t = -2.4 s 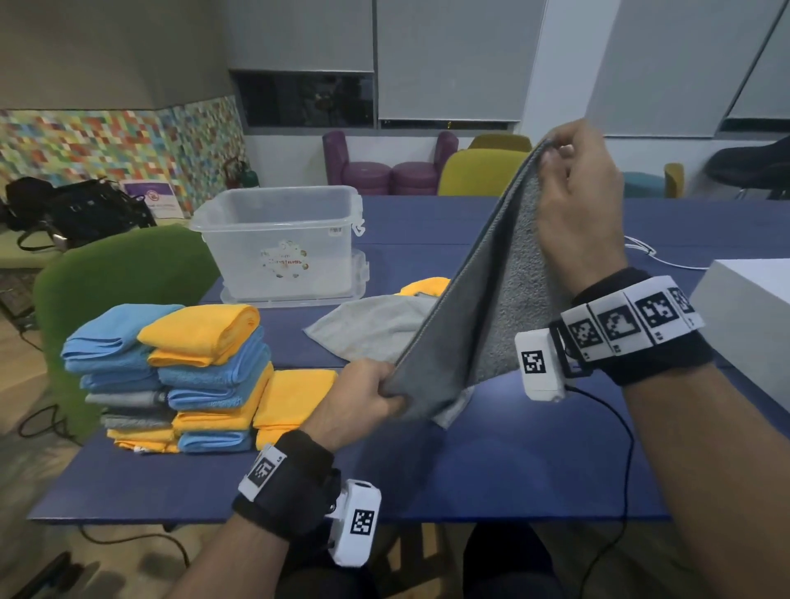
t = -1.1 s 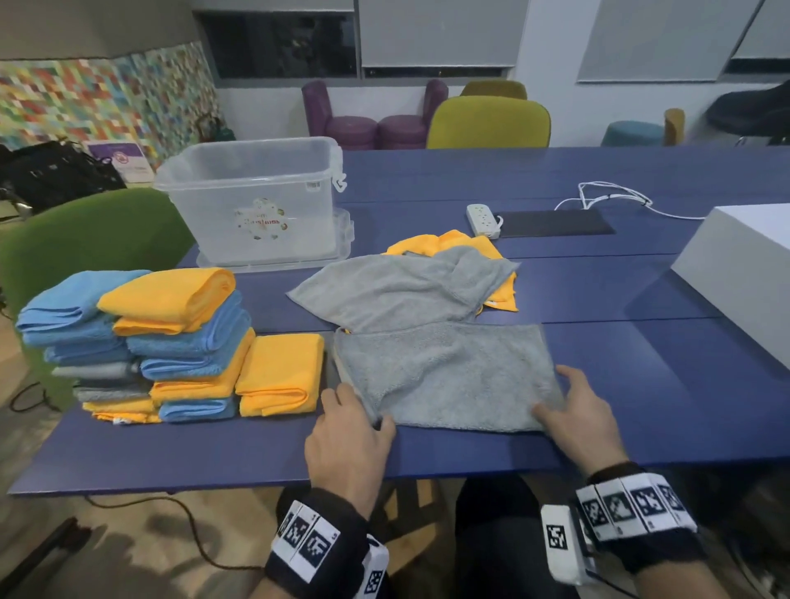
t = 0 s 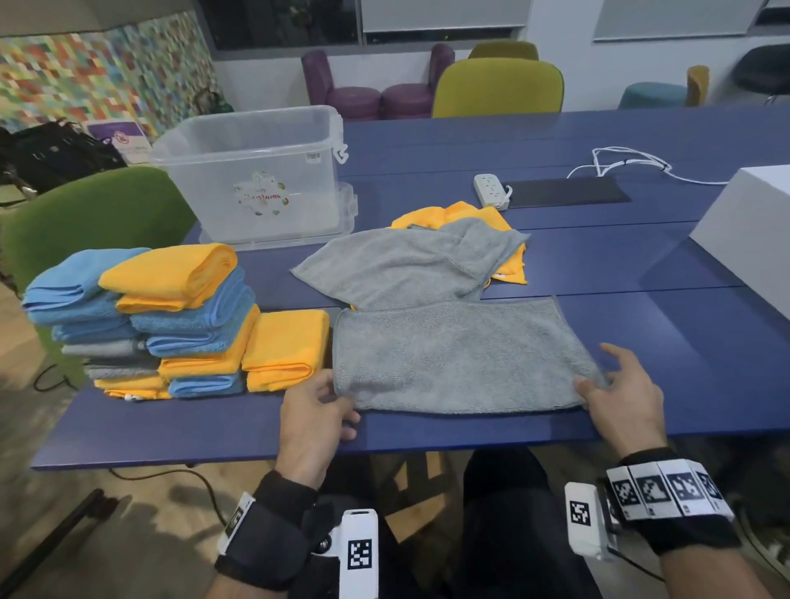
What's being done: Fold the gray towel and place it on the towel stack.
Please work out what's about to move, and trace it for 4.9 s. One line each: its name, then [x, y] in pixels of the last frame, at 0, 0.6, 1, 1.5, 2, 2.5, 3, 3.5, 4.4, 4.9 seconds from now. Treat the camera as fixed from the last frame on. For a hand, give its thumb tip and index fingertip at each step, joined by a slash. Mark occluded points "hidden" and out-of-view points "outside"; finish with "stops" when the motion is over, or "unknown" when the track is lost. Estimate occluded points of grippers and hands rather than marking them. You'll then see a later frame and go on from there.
gray towel: [459, 358] [466, 362] [464, 373] [458, 371] [461, 389] [460, 388] [462, 399] stops
left hand: [351, 402]/[359, 378] [340, 375]/[347, 382] [338, 399]/[331, 395] [427, 442]/[402, 380] [375, 452]/[398, 414] [352, 414]/[352, 409] [343, 385]/[328, 411] [338, 381]/[331, 385] [331, 387]/[320, 377] [414, 398]/[400, 363]
right hand: [578, 380]/[601, 348] [590, 382]/[611, 351] [603, 395]/[613, 364] [513, 418]/[530, 358] [550, 450]/[505, 404] [588, 403]/[593, 411] [581, 371]/[613, 396] [571, 359]/[593, 382] [582, 360]/[597, 365] [447, 407]/[441, 367]

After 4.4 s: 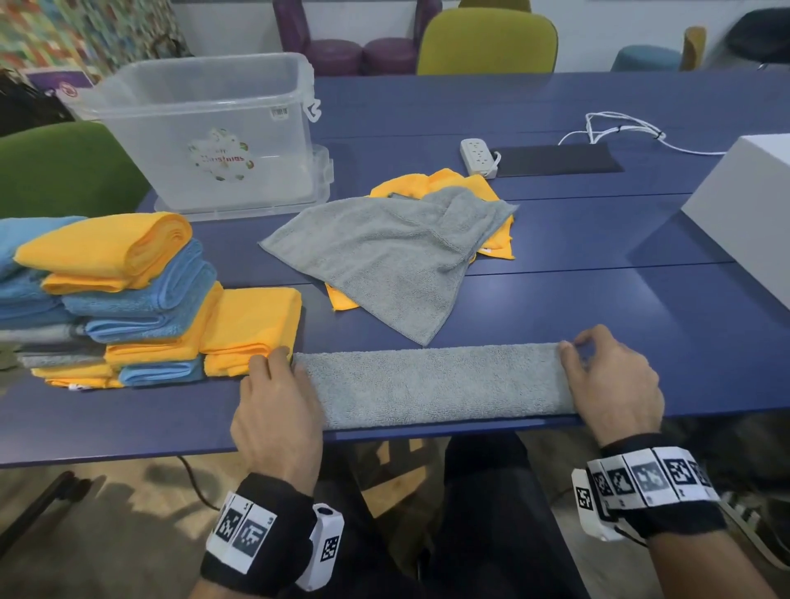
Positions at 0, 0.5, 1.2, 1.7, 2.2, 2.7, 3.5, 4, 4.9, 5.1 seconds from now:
gray towel: [438, 384] [439, 385] [444, 386] [452, 384] [512, 373] [518, 372] [491, 380] [460, 365] [434, 380] [409, 371]
left hand: [302, 373]/[290, 362] [392, 384]/[377, 346] [321, 394]/[276, 407] [338, 399]/[302, 369] [446, 362]/[416, 303] [457, 381]/[452, 339] [485, 401]/[475, 351] [485, 408]/[464, 369] [432, 399]/[402, 405] [411, 385]/[383, 378]
right hand: [570, 342]/[585, 347] [427, 394]/[421, 351] [398, 392]/[400, 343] [382, 401]/[385, 356] [454, 324]/[423, 343] [468, 365]/[450, 368] [553, 375]/[594, 391] [471, 366]/[495, 370] [416, 407]/[408, 354] [415, 384]/[415, 327]

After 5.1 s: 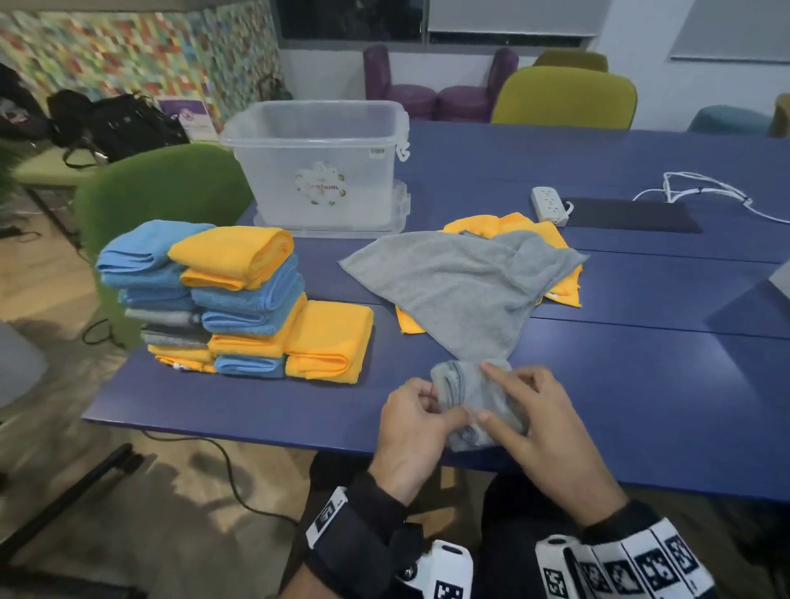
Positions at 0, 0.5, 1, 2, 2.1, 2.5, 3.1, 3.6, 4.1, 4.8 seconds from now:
gray towel: [475, 400] [317, 281] [299, 297] [385, 310] stops
gray towel: [467, 284] [467, 284] [467, 284] [465, 272] [466, 272] [477, 251] [529, 218] [515, 179] [516, 271] [511, 326]
left hand: [477, 413]/[448, 403] [350, 323]/[312, 335] [328, 336]/[309, 326] [443, 326]/[452, 311] [450, 332]/[456, 317] [460, 274]/[458, 282] [399, 230]/[424, 221] [360, 42]/[372, 59] [378, 98]/[389, 112] [393, 235]/[398, 238]
right hand: [481, 414]/[486, 359] [368, 308]/[397, 266] [340, 329]/[346, 294] [473, 349]/[470, 334] [474, 346]/[473, 331] [488, 274]/[493, 267] [657, 131]/[651, 177] [783, 54]/[753, 115] [771, 86]/[750, 131] [683, 249]/[670, 258]

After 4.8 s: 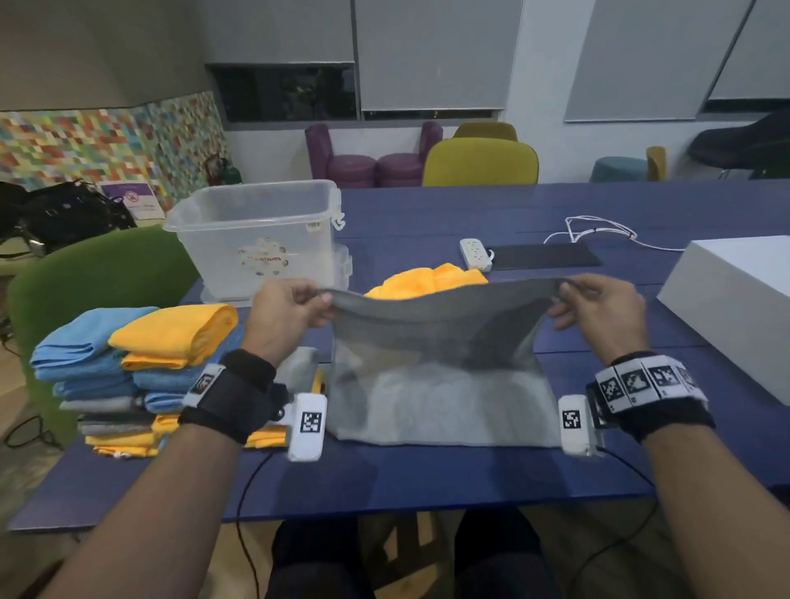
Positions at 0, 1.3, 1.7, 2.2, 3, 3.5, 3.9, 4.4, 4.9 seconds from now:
gray towel: [439, 368] [444, 383] [444, 386] [443, 389] [447, 396] [453, 427] [457, 435] [452, 456] [454, 453]
left hand: [327, 300]/[331, 302] [337, 348]/[342, 349] [328, 395]/[336, 397] [319, 419]/[330, 418] [327, 424]/[335, 424] [316, 442]/[327, 436] [330, 436]/[336, 439] [322, 428]/[318, 437] [330, 421]/[319, 431]
right hand: [565, 286]/[557, 294] [560, 365]/[551, 360] [565, 411]/[557, 401] [564, 434]/[551, 424] [577, 445]/[571, 438] [589, 440]/[586, 441] [573, 457]/[588, 464] [566, 421]/[576, 435] [557, 415]/[575, 430]

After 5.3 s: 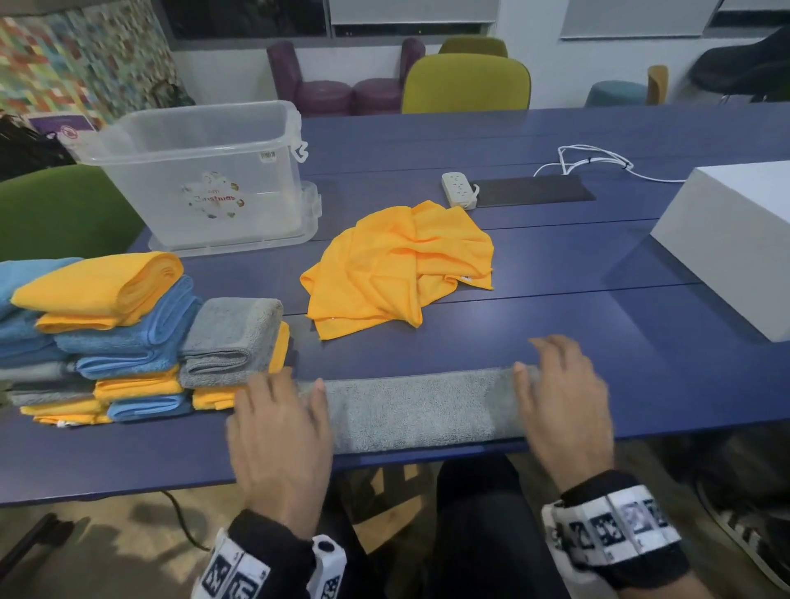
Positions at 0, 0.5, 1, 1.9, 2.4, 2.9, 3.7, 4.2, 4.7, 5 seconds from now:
gray towel: [422, 410] [419, 413] [431, 414] [483, 407] [486, 399] [479, 404] [453, 394] [398, 391] [404, 402] [394, 407]
left hand: [314, 388]/[288, 383] [340, 411]/[325, 374] [316, 418]/[268, 439] [405, 369]/[392, 384] [454, 392]/[450, 363] [467, 414]/[458, 368] [471, 420]/[457, 383] [451, 423]/[439, 356] [395, 393]/[377, 429] [399, 412]/[377, 412]
right hand: [523, 366]/[534, 350] [505, 400]/[509, 361] [374, 420]/[379, 374] [434, 362]/[412, 376] [463, 374]/[459, 383] [511, 367]/[520, 364] [472, 370]/[485, 357] [404, 351]/[399, 366] [395, 419]/[389, 384] [413, 409]/[412, 372]

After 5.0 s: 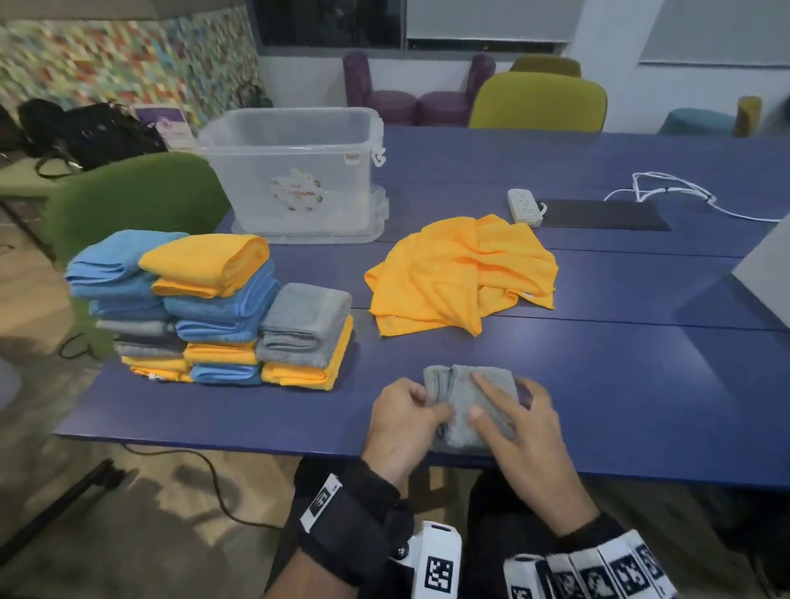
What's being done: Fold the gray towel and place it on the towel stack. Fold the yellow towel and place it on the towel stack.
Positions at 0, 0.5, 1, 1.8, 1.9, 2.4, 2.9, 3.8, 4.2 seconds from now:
gray towel: [469, 403] [316, 281] [285, 286] [293, 286] stops
yellow towel: [460, 272] [460, 272] [460, 272] [460, 272] [460, 272] [464, 260] [466, 206] [483, 135] [485, 269]
left hand: [456, 413]/[432, 410] [323, 304]/[287, 314] [287, 312]/[264, 312] [423, 259]/[402, 239] [448, 268]/[428, 258] [444, 291]/[446, 294] [393, 146]/[386, 156] outside [360, 124]/[353, 135]
right hand: [470, 412]/[471, 376] [346, 284]/[375, 248] [309, 297]/[322, 271] [454, 248]/[460, 238] [480, 253]/[480, 244] [537, 283]/[536, 285] [562, 160]/[558, 168] outside [671, 128]/[668, 136]

